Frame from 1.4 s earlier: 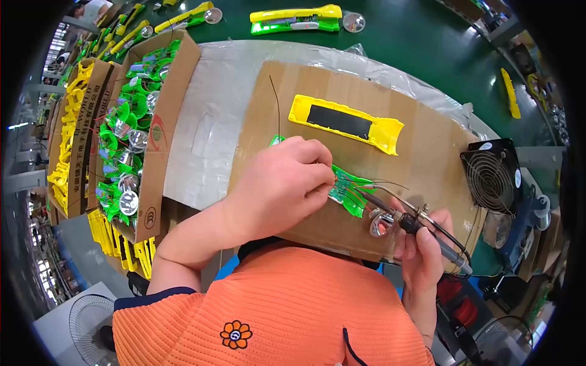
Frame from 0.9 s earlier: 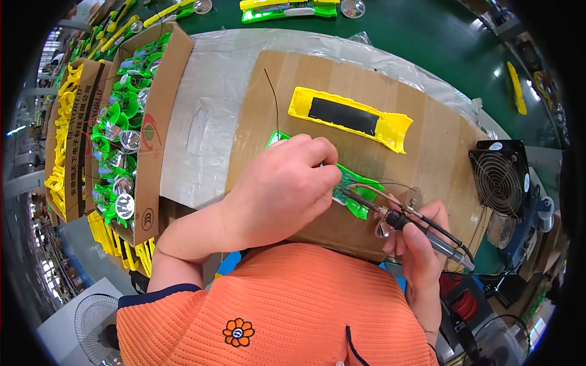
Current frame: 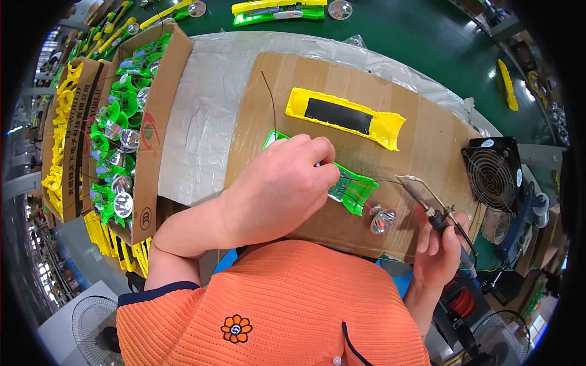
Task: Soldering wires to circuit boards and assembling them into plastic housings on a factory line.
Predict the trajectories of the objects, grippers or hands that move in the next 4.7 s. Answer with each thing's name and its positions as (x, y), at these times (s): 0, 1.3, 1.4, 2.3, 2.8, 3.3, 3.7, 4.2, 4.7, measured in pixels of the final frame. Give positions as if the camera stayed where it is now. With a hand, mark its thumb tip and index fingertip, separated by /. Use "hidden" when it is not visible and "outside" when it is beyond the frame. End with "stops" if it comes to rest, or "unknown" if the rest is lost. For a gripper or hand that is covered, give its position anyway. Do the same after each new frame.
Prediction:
soldering iron: (439, 222) (429, 165) (429, 179) (411, 204) (411, 200) (409, 198) (416, 200) (432, 208) (441, 215)
green flashlight housing with circuit board: (335, 178) (348, 194) stops
yellow housing with black panel: (344, 117) (365, 131) (368, 146) (378, 180) (378, 179) (376, 178) (380, 178) (384, 181) (385, 181)
left hand: (322, 186)/(324, 179) (315, 125)/(317, 118) (328, 137)/(330, 130) (351, 162)/(343, 163) (353, 158)/(343, 158) (352, 157)/(340, 157) (351, 153)/(341, 154) (348, 152)/(343, 152) (361, 184)/(358, 181)
right hand: (450, 228)/(450, 223) (436, 173)/(440, 171) (434, 187)/(439, 186) (421, 207)/(429, 204) (421, 202)/(427, 202) (420, 198)/(425, 200) (426, 199)/(431, 201) (442, 211)/(445, 209) (449, 221)/(451, 220)

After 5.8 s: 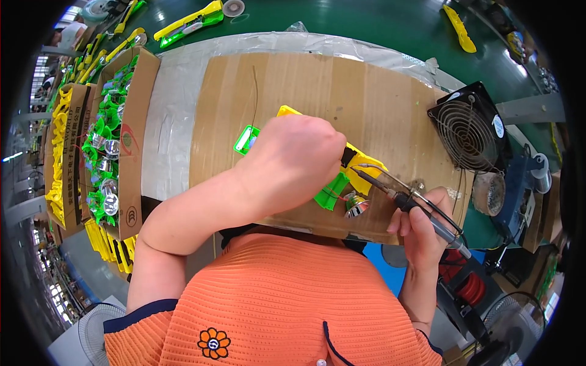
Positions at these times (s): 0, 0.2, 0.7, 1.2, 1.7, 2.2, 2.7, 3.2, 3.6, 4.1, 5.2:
soldering iron: (406, 203) (401, 202) (394, 197) (410, 198) (409, 164) (421, 186) (389, 217) (375, 213) (370, 211) (374, 212) (433, 185)
green flashlight housing with circuit board: (330, 190) (330, 190) (330, 190) (330, 190) (330, 190) (330, 190) (296, 161) (302, 166) (306, 167) (307, 167) (286, 63)
yellow housing with black panel: (346, 154) (346, 154) (346, 154) (346, 154) (341, 136) (318, 124) (318, 124) (318, 124) (318, 124) (318, 124) (283, 52)
left hand: (329, 155)/(324, 155) (330, 154)/(323, 154) (329, 153)/(322, 153) (329, 154)/(323, 154) (328, 137)/(319, 139) (263, 104)/(236, 119) (276, 162)/(291, 155) (288, 171)/(288, 167) (287, 173)/(286, 168) (287, 173)/(283, 169) (265, 70)/(274, 38)
right hand: (415, 209)/(423, 202) (409, 207)/(418, 202) (401, 204)/(411, 202) (414, 206)/(423, 204) (418, 172)/(420, 169) (432, 194)/(433, 196) (397, 222)/(405, 217) (384, 219)/(395, 214) (376, 218)/(389, 215) (380, 219)/(394, 213) (444, 192)/(442, 199)

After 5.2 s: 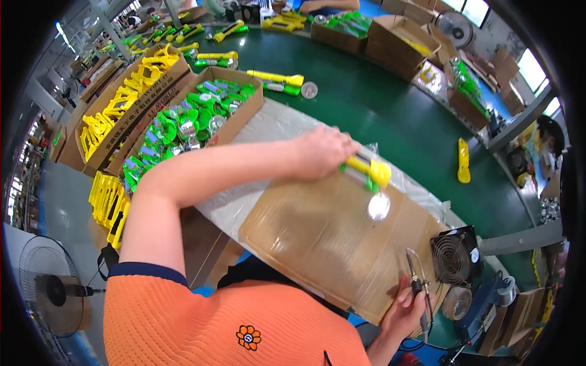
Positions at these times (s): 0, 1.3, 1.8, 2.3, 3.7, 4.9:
soldering iron: (417, 286) hidden (417, 257) (420, 269) (426, 281) (425, 276)
green flashlight housing with circuit board: (357, 173) (323, 107) stops
yellow housing with black panel: (357, 163) (331, 94) stops
bunch of yellow housings: hidden (120, 212) (107, 216) (104, 216) (372, 198) (363, 200)
yellow housing with black panel: hidden hidden hidden hidden (336, 228) (339, 248)
left hand: (337, 167)/(355, 148) (134, 230)/(115, 200) (108, 234)/(95, 210) (105, 230)/(97, 208) (350, 197)/(360, 195) (319, 249)/(329, 249)
right hand: (423, 292)/(421, 297) (434, 275)/(426, 276) (434, 274)/(427, 276) (430, 271)/(426, 274) (431, 288)/(427, 292) (430, 282)/(425, 288)

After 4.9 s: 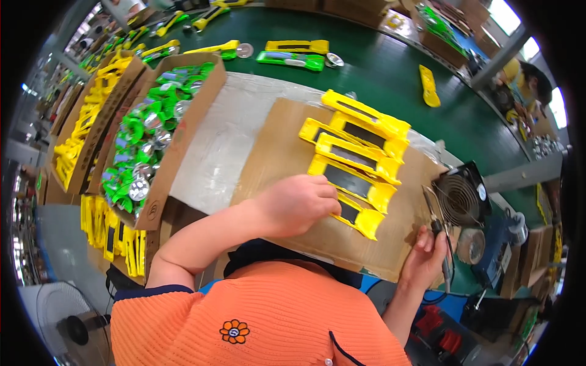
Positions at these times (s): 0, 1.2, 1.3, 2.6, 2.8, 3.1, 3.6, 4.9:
soldering iron: (438, 227) (438, 234) (435, 236) (373, 259) (368, 258) (363, 257) (360, 256) (405, 246)
green flashlight housing with circuit board: hidden (200, 155) (230, 179) (318, 218) (321, 220) (324, 223) (324, 223) (328, 228)
left hand: (322, 214)/(333, 212) (155, 158)/(162, 127) (185, 178)/(197, 148) (305, 220)/(308, 215) (308, 217)/(308, 214) (307, 218)/(308, 216) (307, 218)/(309, 217) (316, 188)/(320, 182)
right hand: (444, 233)/(440, 240) (443, 241)/(442, 243) (440, 243)/(440, 244) (380, 263)/(388, 257) (375, 263)/(385, 256) (369, 263)/(379, 258) (368, 260)/(377, 258) (412, 251)/(415, 246)

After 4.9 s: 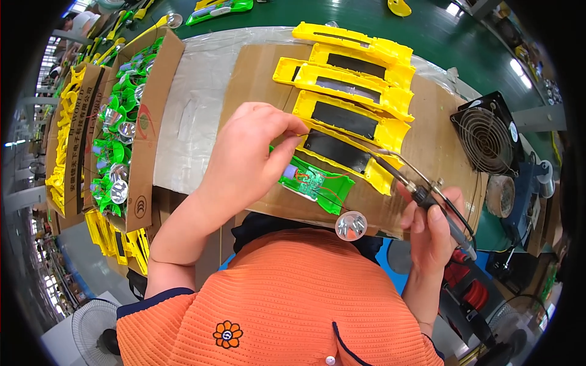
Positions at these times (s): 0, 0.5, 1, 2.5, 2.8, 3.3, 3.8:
soldering iron: (425, 199) (408, 195) (398, 195) (430, 209) (429, 209) (420, 209) (423, 219)
yellow housing with black panel: (343, 156) (366, 179) (364, 178) (369, 179) (371, 179) (365, 176) (370, 179)
left hand: (296, 140)/(300, 132) (326, 157)/(331, 154) (327, 156)/(329, 156) (320, 158)/(322, 154) (321, 179)/(327, 171) (345, 195)/(351, 189) (353, 183)/(348, 181)
right hand: (434, 204)/(437, 197) (419, 197)/(425, 193) (409, 198)/(418, 193) (438, 214)/(444, 205) (438, 215)/(442, 207) (435, 214)/(432, 209) (432, 223)/(440, 216)

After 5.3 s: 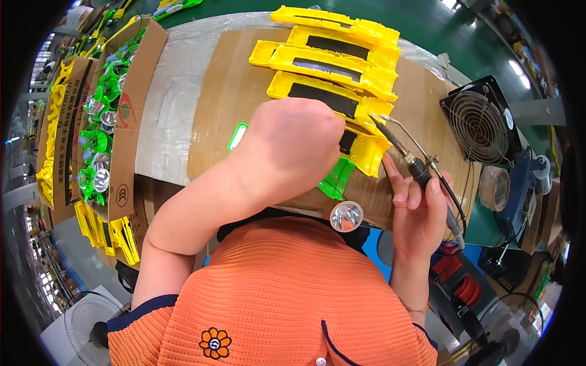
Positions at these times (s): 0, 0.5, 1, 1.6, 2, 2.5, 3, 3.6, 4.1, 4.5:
soldering iron: (420, 173) (431, 186) (430, 186) (424, 209) (394, 219) (371, 216) (372, 217) (373, 223) (434, 188) (439, 187)
yellow housing with black panel: (346, 142) (325, 138) stops
green flashlight housing with circuit board: (334, 178) (334, 178) (291, 161) (283, 156) (299, 162) (307, 164) (310, 166) (311, 165) (301, 169) (301, 169)
left hand: (327, 142)/(319, 140) (293, 127)/(277, 121) (261, 130)/(254, 121) (237, 121)/(240, 117) (271, 175)/(282, 168) (281, 176)/(286, 169) (280, 176)/(285, 168) (278, 178)/(286, 168) (289, 138)/(303, 123) (284, 132)/(298, 109)
right hand: (436, 180)/(433, 175) (443, 192)/(443, 192) (442, 191)/(440, 196) (435, 214)/(436, 209) (407, 225)/(412, 214) (381, 220)/(393, 213) (378, 223)/(389, 216) (373, 223)/(388, 217) (443, 195)/(442, 201) (448, 195)/(448, 200)

